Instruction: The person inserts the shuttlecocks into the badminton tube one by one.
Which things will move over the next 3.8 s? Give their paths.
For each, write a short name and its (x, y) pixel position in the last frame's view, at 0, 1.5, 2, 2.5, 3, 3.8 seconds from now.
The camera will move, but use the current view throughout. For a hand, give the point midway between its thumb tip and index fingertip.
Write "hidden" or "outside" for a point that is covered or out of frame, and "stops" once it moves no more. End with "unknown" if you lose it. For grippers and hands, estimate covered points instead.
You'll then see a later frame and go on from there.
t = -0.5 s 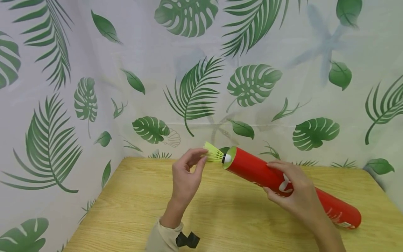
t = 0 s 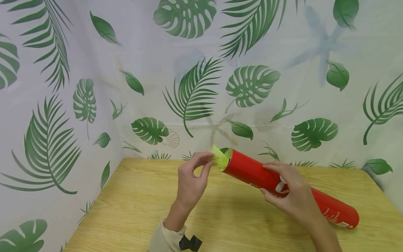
red badminton tube: (291, 189) (290, 190) (291, 191) (290, 191) (284, 201) (273, 212)
left hand: (219, 156) (228, 161) (230, 163) (228, 163) (219, 161) (194, 158)
right hand: (263, 174) (261, 175) (261, 176) (259, 176) (248, 178) (237, 186)

